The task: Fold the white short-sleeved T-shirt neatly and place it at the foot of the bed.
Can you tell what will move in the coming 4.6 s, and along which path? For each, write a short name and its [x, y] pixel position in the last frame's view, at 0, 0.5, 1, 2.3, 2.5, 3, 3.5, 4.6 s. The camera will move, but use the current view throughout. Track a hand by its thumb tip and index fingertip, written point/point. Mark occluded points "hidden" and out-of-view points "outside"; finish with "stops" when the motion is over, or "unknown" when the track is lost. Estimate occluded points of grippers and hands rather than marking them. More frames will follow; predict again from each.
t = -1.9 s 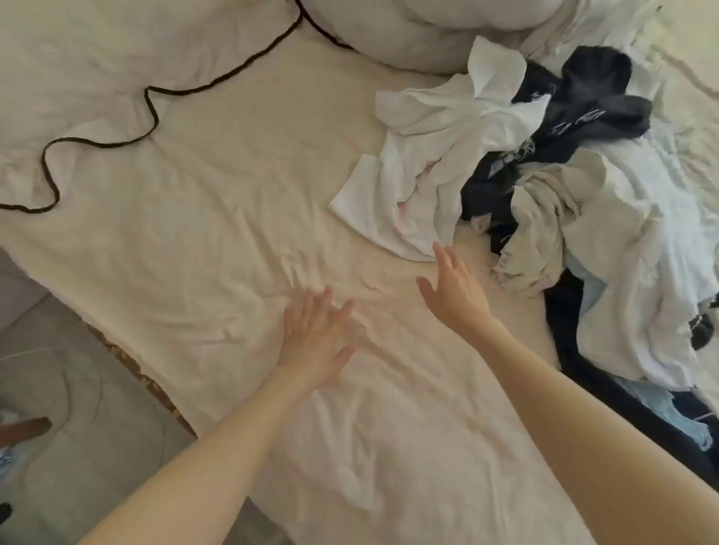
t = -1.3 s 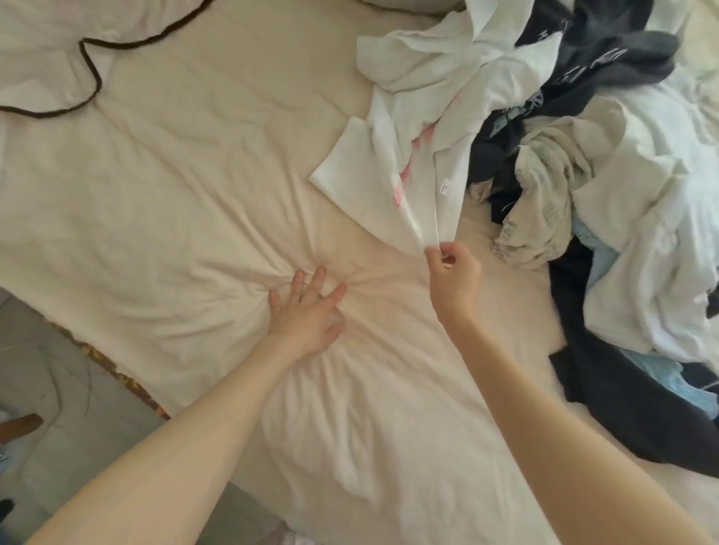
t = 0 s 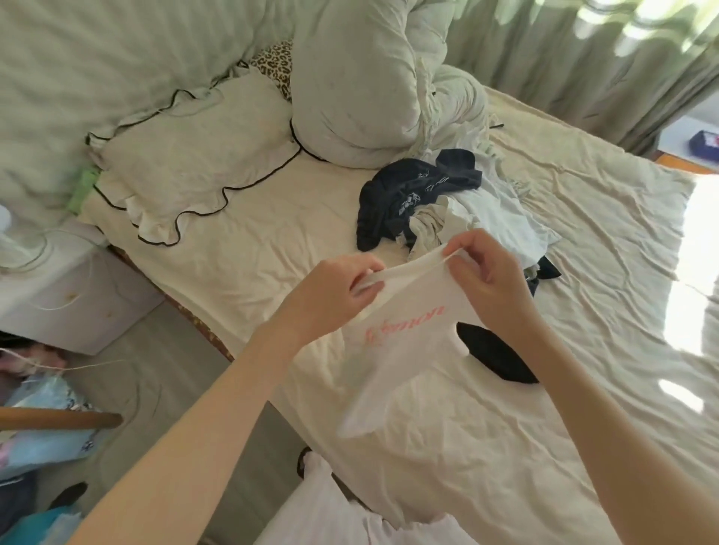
white T-shirt with pink lettering: [395, 337] [335, 301] [344, 285] [320, 447] [328, 433] [402, 438] [395, 431] [352, 345]
left hand: [380, 283]/[381, 279] [288, 251]/[270, 246] [242, 204]/[243, 211] [329, 356]/[345, 362] [282, 335]/[297, 337] [284, 343]/[285, 347] [264, 348]/[265, 356] [296, 255]/[288, 258]
right hand: [451, 256]/[442, 252] [430, 230]/[416, 203] [456, 171]/[467, 201] [340, 391]/[337, 371] [409, 371]/[405, 383] [491, 371]/[509, 397] [503, 364]/[509, 371] [402, 257]/[400, 262]

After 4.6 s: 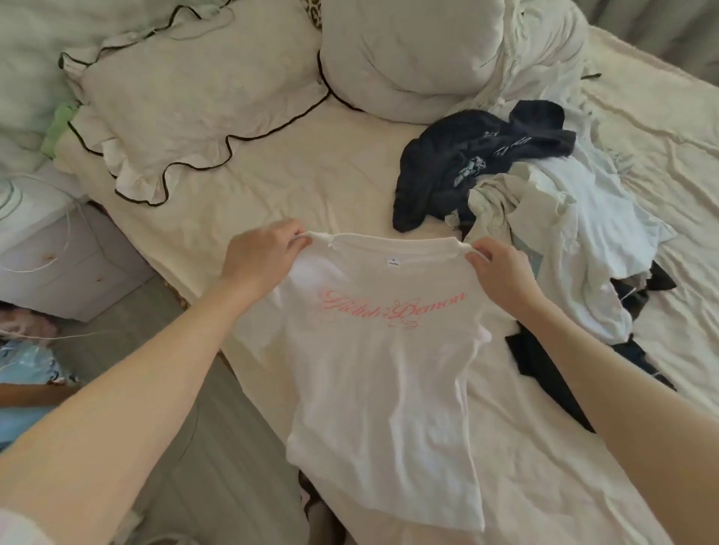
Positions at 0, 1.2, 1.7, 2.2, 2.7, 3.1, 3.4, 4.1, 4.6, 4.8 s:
white T-shirt with pink lettering: [382, 376] [394, 360] [388, 359] [379, 350] [388, 351] [389, 362] [381, 356] [384, 365] [386, 357] [386, 357]
left hand: [307, 230]/[295, 233] [274, 270]/[278, 274] [267, 279]/[269, 283] [311, 260]/[317, 256] [305, 340]/[303, 330] [307, 426]/[304, 413] [302, 428]/[300, 416] [260, 504]/[256, 496] [412, 409]/[409, 371] [421, 407]/[415, 367]
right hand: [470, 246]/[465, 252] [293, 331]/[306, 296] [285, 311]/[289, 310] [317, 315]/[313, 310] [357, 374]/[363, 359] [356, 437]/[359, 411] [392, 436]/[396, 411] [478, 506]/[480, 521] [493, 363]/[488, 365] [481, 317]/[467, 328]

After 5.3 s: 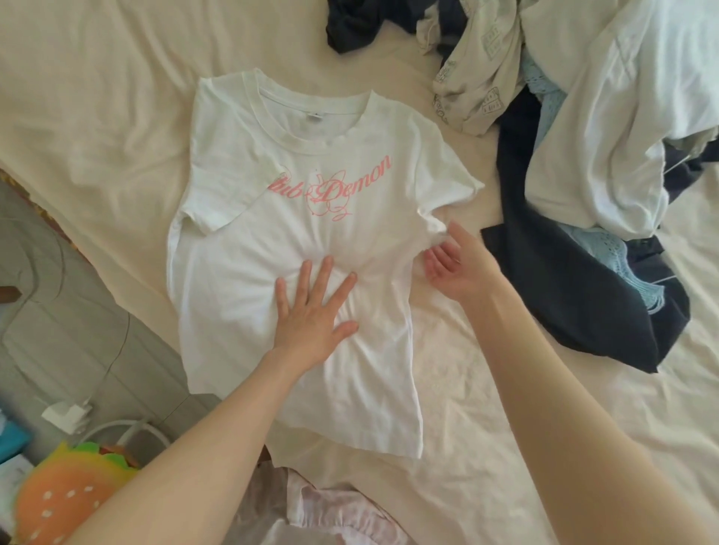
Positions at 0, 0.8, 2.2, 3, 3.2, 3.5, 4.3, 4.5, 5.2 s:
white T-shirt with pink lettering: [306, 253] [314, 260] [327, 260] [295, 267] [295, 267] [295, 267] [293, 272] [288, 289] [289, 173]
left hand: [355, 317]/[350, 268] [300, 259]/[309, 244] [399, 133]/[376, 146] [269, 206]/[253, 165] [249, 229]/[238, 190] [185, 302]/[153, 274] [174, 409]/[181, 406] [138, 422]/[148, 429] [153, 114]/[156, 119]
right hand: [443, 222]/[433, 236] [380, 226]/[364, 212] [405, 242]/[399, 235] [340, 218]/[354, 178] [339, 261]/[353, 222] [379, 329]/[406, 299] [405, 435]/[404, 436] [417, 444]/[420, 452] [448, 147]/[443, 157]

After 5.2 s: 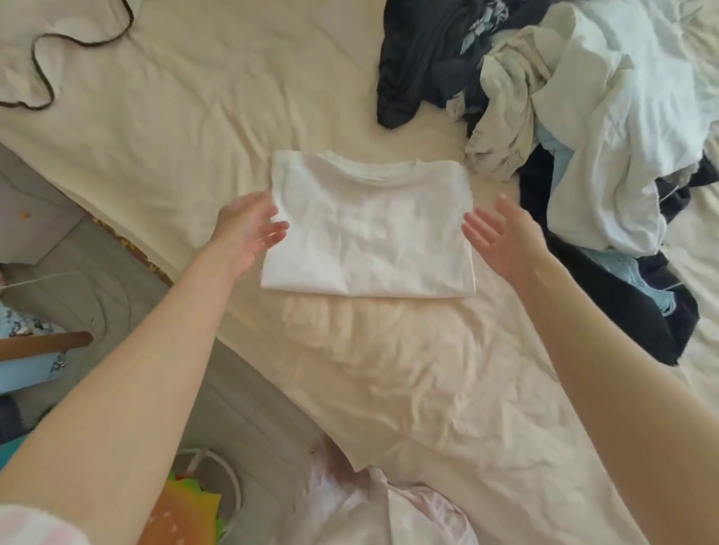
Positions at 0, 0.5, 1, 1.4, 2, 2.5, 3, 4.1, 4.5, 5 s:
white T-shirt with pink lettering: [368, 228] [371, 227] [378, 305] [442, 305] [434, 305] [434, 312] [437, 323] [445, 325] [454, 328] [442, 316]
left hand: [273, 196]/[272, 198] [286, 271]/[285, 283] [266, 350]/[266, 342] [450, 351]/[441, 344] [375, 388]/[385, 377] [369, 391]/[378, 384] [391, 382]/[391, 393] [406, 330]/[400, 334] [406, 330]/[398, 330] [396, 303]/[387, 306]
right hand: [491, 201]/[484, 205] [454, 285]/[455, 286] [478, 369]/[476, 363] [507, 393]/[494, 392] [483, 363]/[485, 365] [474, 385]/[482, 387] [478, 389]/[477, 388] [480, 335]/[484, 326] [483, 355]/[488, 333] [486, 324]/[475, 307]

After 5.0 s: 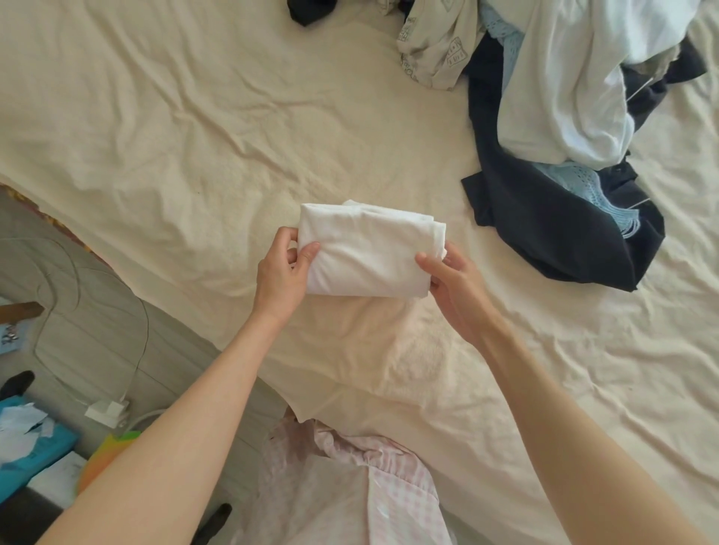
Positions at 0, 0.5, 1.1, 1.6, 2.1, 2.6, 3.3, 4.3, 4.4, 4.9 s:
white T-shirt with pink lettering: [368, 251] [370, 245] [369, 247] [369, 248] [367, 256] [428, 416] outside outside outside outside
left hand: [316, 239]/[306, 243] [317, 228]/[306, 234] [345, 268]/[344, 232] [316, 249]/[295, 216] [317, 258]/[302, 231] [341, 388]/[337, 359] outside outside outside outside
right hand: [414, 255]/[407, 238] [416, 234]/[413, 232] [383, 267]/[388, 232] [419, 237]/[442, 232] [415, 251]/[418, 239] [519, 420]/[540, 407] outside outside outside outside

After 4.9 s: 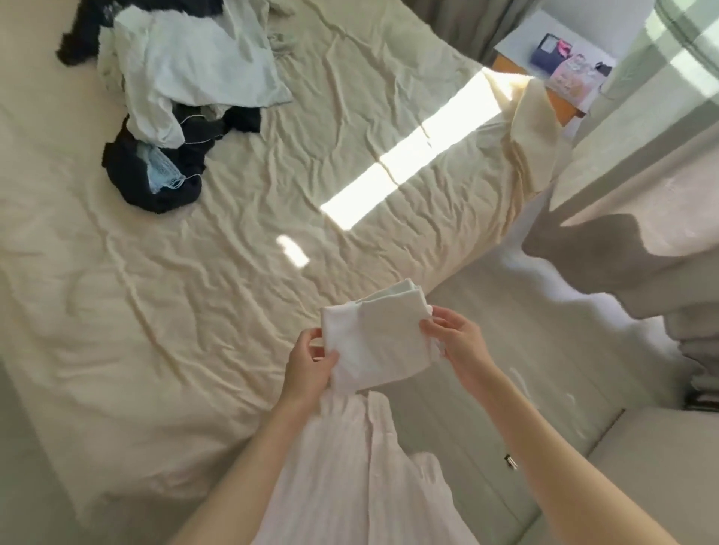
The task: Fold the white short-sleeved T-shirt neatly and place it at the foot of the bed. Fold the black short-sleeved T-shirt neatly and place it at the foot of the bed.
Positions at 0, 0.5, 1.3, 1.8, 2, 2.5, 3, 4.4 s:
white T-shirt with pink lettering: [377, 337] [389, 233] [386, 204] [386, 204] [386, 204] [386, 204] hidden hidden
left hand: [335, 350]/[329, 332] [361, 244]/[353, 237] [386, 236]/[382, 212] [378, 266]/[348, 243] [341, 330]/[303, 308] outside outside outside
right hand: [419, 326]/[417, 312] [415, 218]/[414, 215] [414, 219]/[404, 203] [433, 220]/[416, 194] [396, 263]/[370, 232] [227, 460]/[195, 410] outside outside

